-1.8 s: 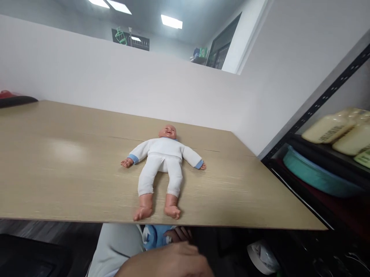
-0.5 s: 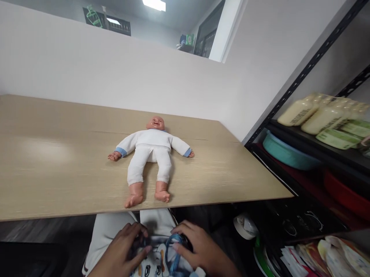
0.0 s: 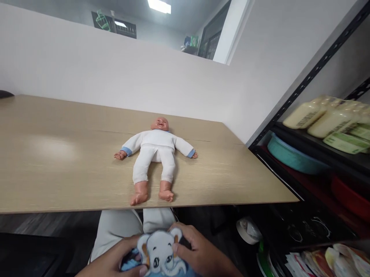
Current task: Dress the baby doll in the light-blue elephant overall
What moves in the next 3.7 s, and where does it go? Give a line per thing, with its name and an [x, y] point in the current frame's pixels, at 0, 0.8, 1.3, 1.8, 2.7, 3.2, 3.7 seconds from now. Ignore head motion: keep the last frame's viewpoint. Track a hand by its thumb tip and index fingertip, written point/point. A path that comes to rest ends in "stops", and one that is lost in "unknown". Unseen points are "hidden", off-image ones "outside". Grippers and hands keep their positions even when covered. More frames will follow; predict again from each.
light-blue elephant overall: [162, 258] [154, 222] [143, 225] [144, 214] [140, 209] [143, 207] [148, 199]
left hand: [145, 273]/[151, 240] [138, 198]/[146, 198] [127, 214]/[142, 188] [129, 201]/[141, 186] [127, 201]/[131, 195] [128, 192]/[133, 182] [128, 185]/[138, 173]
right hand: [171, 251]/[165, 244] [161, 272]/[151, 229] [146, 262]/[134, 233] [147, 197]/[144, 188] [148, 203]/[140, 190] [151, 199]/[146, 185] [155, 192]/[151, 174]

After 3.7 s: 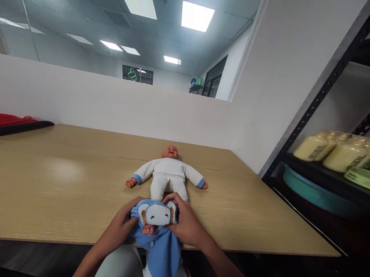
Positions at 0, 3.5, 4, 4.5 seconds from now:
light-blue elephant overall: [159, 235] [179, 231] [182, 225] [182, 221]
left hand: [141, 216]/[150, 202] [190, 215]/[187, 209] [189, 201]/[178, 213] [187, 199]/[185, 197]
right hand: [166, 227]/[164, 205] [192, 236]/[191, 224] [199, 196]/[193, 198] [198, 195]/[192, 194]

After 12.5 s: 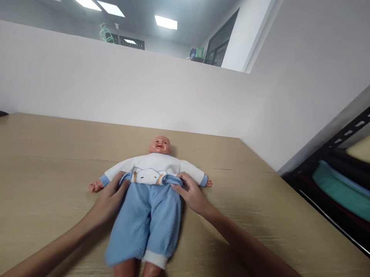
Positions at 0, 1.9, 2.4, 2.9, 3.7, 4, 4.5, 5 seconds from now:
light-blue elephant overall: [149, 209] [160, 188] [158, 194] [157, 201] [156, 200] [153, 210] [153, 202] [152, 210]
baby doll in white clothes: [154, 171] [158, 163] [158, 167] [157, 170] [157, 174] [157, 174] [157, 174] [161, 172]
left hand: [131, 178]/[132, 176] [144, 184]/[148, 182] unknown
right hand: [172, 186]/[175, 186] [187, 179]/[175, 191] unknown

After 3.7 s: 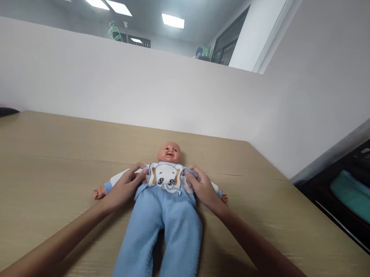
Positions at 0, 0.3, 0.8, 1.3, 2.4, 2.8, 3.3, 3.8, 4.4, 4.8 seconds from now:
light-blue elephant overall: [165, 209] [162, 221] [162, 212] [162, 222] [162, 214] [163, 210] [162, 212] [164, 210] [171, 209] [169, 212]
left hand: [149, 172]/[149, 178] [149, 205]/[150, 187] [147, 186]/[145, 185] [150, 201]/[148, 194] [139, 174]/[141, 177] [140, 169]/[138, 170] [134, 194]/[134, 180] [118, 209]/[117, 209] [106, 210]/[106, 206] [120, 191]/[117, 198]
right hand: [183, 173]/[183, 178] [168, 213]/[168, 190] [176, 158]/[171, 169] [127, 183]/[116, 180] [149, 183]/[140, 181] [142, 169]/[144, 171] [130, 175]/[136, 172] [149, 161]/[150, 160] [168, 162]/[169, 161] [166, 168]/[171, 171]

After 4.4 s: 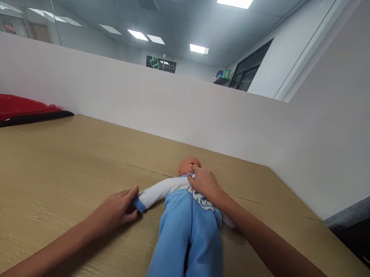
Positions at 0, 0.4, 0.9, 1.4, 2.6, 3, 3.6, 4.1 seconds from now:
light-blue elephant overall: [190, 223] [189, 225] [191, 224] [193, 219] [190, 221] [189, 222] [190, 227] [196, 229]
left hand: [135, 209]/[136, 206] [151, 195]/[145, 201] [175, 183]/[180, 184] [176, 181]/[182, 183] unknown
right hand: [190, 176]/[190, 175] [189, 181]/[192, 185] [207, 188]/[205, 188] [203, 185]/[203, 189] [205, 188]/[204, 191] [219, 214]/[212, 205] [237, 229]/[233, 209] [223, 209]/[231, 201]

